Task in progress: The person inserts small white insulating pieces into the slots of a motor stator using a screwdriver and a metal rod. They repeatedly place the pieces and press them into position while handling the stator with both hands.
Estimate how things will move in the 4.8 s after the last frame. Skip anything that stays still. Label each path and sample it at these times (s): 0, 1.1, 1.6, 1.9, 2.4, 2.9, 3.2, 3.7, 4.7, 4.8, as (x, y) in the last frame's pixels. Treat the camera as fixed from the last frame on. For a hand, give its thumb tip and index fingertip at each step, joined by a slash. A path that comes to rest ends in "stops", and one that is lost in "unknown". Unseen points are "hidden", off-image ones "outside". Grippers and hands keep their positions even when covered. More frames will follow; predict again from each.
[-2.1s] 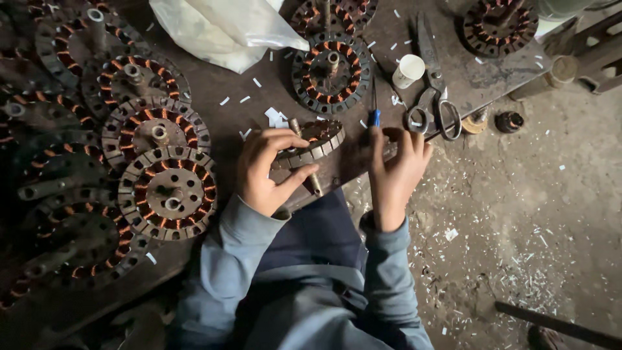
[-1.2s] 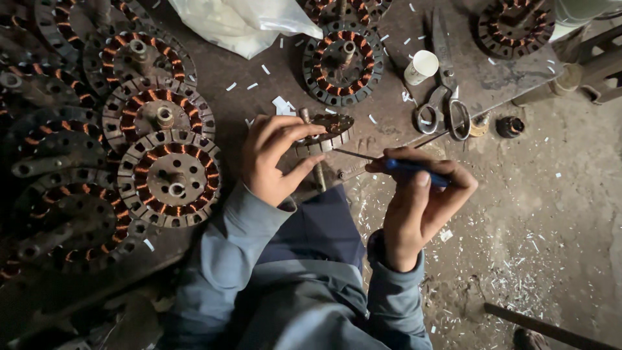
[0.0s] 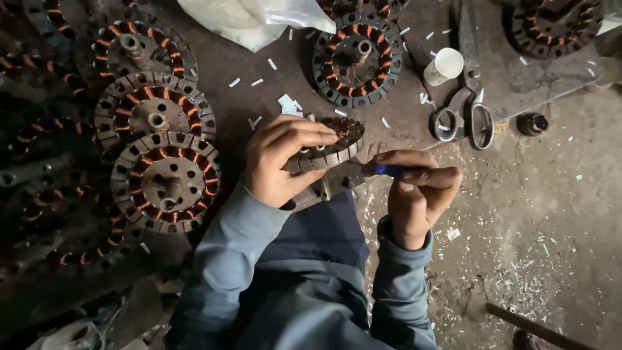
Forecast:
motor stator with copper coils and shaft: (322, 146) (318, 145) (316, 144) (315, 144) (314, 140) (308, 139) (300, 145) (299, 143) (295, 166) (305, 163)
blue-handled screwdriver: (377, 169) (403, 167) (344, 197) (338, 196) (350, 241) (395, 231) (361, 170) (356, 165) stops
large metal scissors: (468, 86) (468, 86) (468, 86) (468, 86) (468, 86) (468, 86) (468, 86) (472, 85) (486, 198) (468, 250)
left hand: (331, 162)/(328, 138) (322, 164)/(321, 140) (324, 164)/(319, 140) (319, 165)/(318, 141) (308, 173)/(290, 135) (266, 171)/(252, 154) (270, 171)/(250, 129) (270, 173)/(252, 134) (270, 198)/(278, 188) (291, 188)/(298, 177)
right hand: (405, 179)/(421, 177) (422, 171)/(435, 164) (330, 220)/(333, 207) (334, 217)/(338, 206) (343, 230)/(347, 223) (407, 213)/(418, 227) (363, 161)/(365, 149) (436, 125)/(452, 117) (433, 227)/(419, 218) (385, 241)/(392, 232)

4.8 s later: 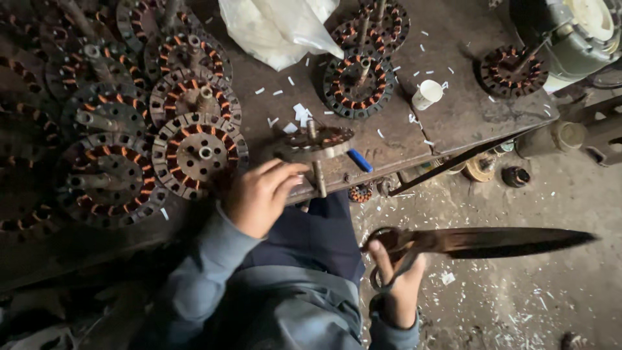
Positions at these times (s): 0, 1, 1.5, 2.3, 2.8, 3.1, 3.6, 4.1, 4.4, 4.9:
motor stator with copper coils and shaft: (314, 144) (335, 123) (330, 127) stops
large metal scissors: (452, 243) (401, 184) (356, 203) (342, 213) (343, 210) (344, 212) (346, 210) (472, 156) (457, 119) (454, 118)
small white insulating piece: hidden hidden hidden (339, 160) (343, 166) (347, 175) (347, 177) (347, 180) (348, 175) (349, 183)
left hand: (298, 177)/(305, 168) (325, 145)/(335, 135) (324, 153)/(323, 146) (333, 167)/(338, 155) (336, 171)/(338, 158) (337, 177)/(338, 166) (335, 189)/(340, 175) (340, 180)/(340, 172) (340, 178)/(342, 169) (338, 186)/(339, 179)
right hand: (378, 244)/(385, 238) (334, 213)/(342, 206) (321, 230)/(331, 222) (320, 238)/(339, 245) (324, 240)/(340, 254) (326, 244)/(345, 257) (329, 235)/(348, 251) (427, 190)/(444, 199) (453, 149)/(466, 154) (349, 189)/(356, 183)

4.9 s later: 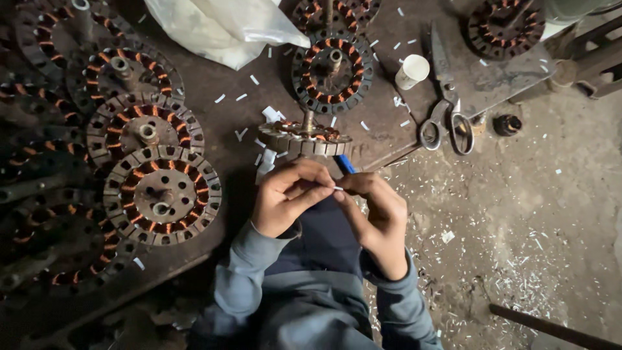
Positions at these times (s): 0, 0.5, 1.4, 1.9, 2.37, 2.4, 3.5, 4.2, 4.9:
small white insulating piece: (337, 189) (331, 160) hidden hidden hidden hidden hidden hidden hidden
left hand: (326, 192)/(326, 185) (314, 164)/(317, 135) (303, 166)/(313, 131) (307, 163)/(315, 130) (305, 168)/(320, 129) (303, 171)/(320, 130) (307, 169)/(315, 130) (305, 174)/(301, 141) (312, 178)/(304, 139)
right hand: (338, 196)/(345, 189) (339, 172)/(345, 163) (332, 157)/(332, 166) (336, 180)/(326, 166) (321, 187)/(318, 164) (319, 187)/(317, 163) (320, 171)/(327, 163) (313, 171)/(325, 135) (317, 177)/(335, 138)

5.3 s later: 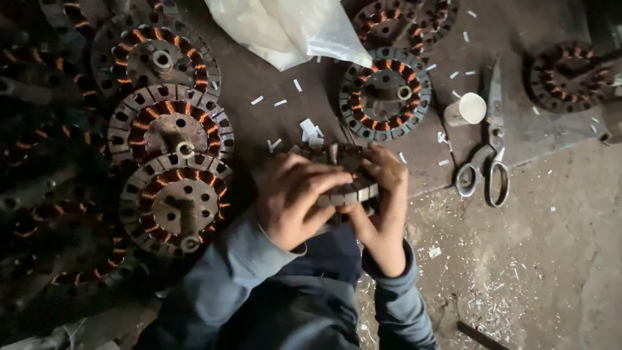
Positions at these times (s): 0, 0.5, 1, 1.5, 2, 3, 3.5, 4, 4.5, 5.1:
blue-handled screwdriver: (380, 195) (380, 195) (378, 188) (377, 183) (432, 245) (415, 225) (414, 221) (392, 252) (381, 270) (416, 269)
left hand: (339, 200)/(345, 171) (318, 188)/(336, 170) (320, 185)/(333, 168) (338, 180)/(341, 157) (341, 180)/(348, 155) (345, 185)/(351, 162) (343, 188)/(350, 165) (343, 194)/(356, 167) (345, 188)/(359, 168) (356, 195)/(365, 171)
right hand: (345, 195)/(371, 163) (339, 191)/(361, 148) (336, 186)/(355, 152) (383, 187)/(392, 184) (457, 241)/(475, 229) (431, 217)/(450, 216) (433, 218)/(450, 219) (386, 236)/(426, 236) (377, 232)/(406, 249) (422, 250)/(470, 267)

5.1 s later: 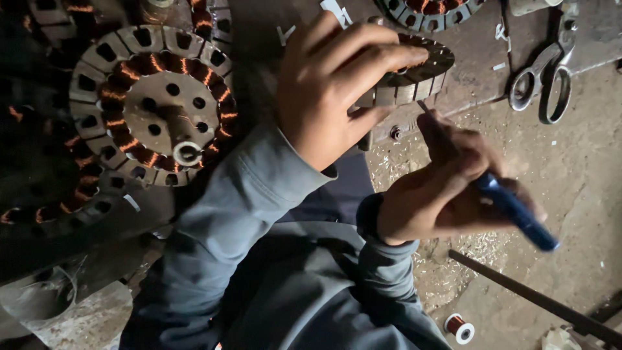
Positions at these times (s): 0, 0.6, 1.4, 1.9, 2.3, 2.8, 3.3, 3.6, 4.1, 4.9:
blue-handled screwdriver: (486, 181) (492, 181) (420, 195) (481, 184) (456, 191) (463, 184) (487, 161) (486, 162) (471, 158) (494, 134)
left hand: (394, 99)/(421, 54) (372, 100)/(409, 57) (379, 95)/(407, 62) (371, 93)/(406, 60) (371, 99)/(407, 59) (374, 102)/(405, 61) (361, 108)/(398, 66) (361, 110)/(399, 67) (362, 104)/(395, 65) (359, 104)/(392, 64)
right hand: (479, 163)/(543, 178) (484, 162)/(541, 167) (415, 147)/(436, 147) (447, 154)/(472, 150) (446, 153)/(481, 152) (452, 148)/(478, 146) (479, 133)/(471, 135) (473, 131)/(465, 137) (462, 127)/(446, 141) (433, 105)/(456, 109)

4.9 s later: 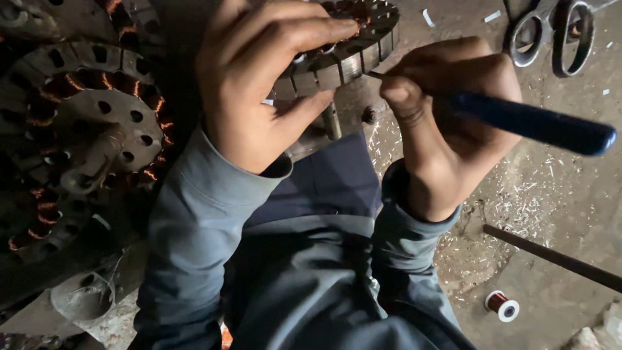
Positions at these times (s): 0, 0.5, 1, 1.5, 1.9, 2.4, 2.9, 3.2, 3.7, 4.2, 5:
motor stator with copper coils and shaft: (328, 51) (322, 48) (322, 48) (322, 49) (319, 47) (315, 53) (309, 46) (309, 46) (312, 43) (315, 36) (320, 17)
blue-handled screwdriver: (466, 103) (455, 92) (447, 60) (504, 78) (487, 56) (370, 142) (272, 140) (447, 178) (457, 85) (437, 55) (415, 160)
small white insulating piece: hidden hidden hidden (369, 69) (369, 65) (364, 66) (363, 60) (363, 60) (364, 54) hidden hidden
left hand: (317, 88)/(333, 38) (328, 83)/(336, 32) (326, 81)/(332, 38) (324, 79)/(325, 40) (323, 78)/(326, 37) (327, 80)/(312, 41) (318, 81)/(308, 30) (319, 76)/(313, 31) (322, 71)/(317, 25) (318, 68)/(316, 25) (314, 45)/(316, 5)
right hand: (391, 78)/(421, 79) (461, 84)/(493, 66) (460, 60)/(467, 45) (541, 71)/outside (505, 55)/(562, 51) (344, 159)/(351, 154) (261, 172)/(245, 170) (484, 230)/(507, 205) (498, 110)/(507, 86) (456, 62)/(469, 46) (412, 161)/(428, 156)

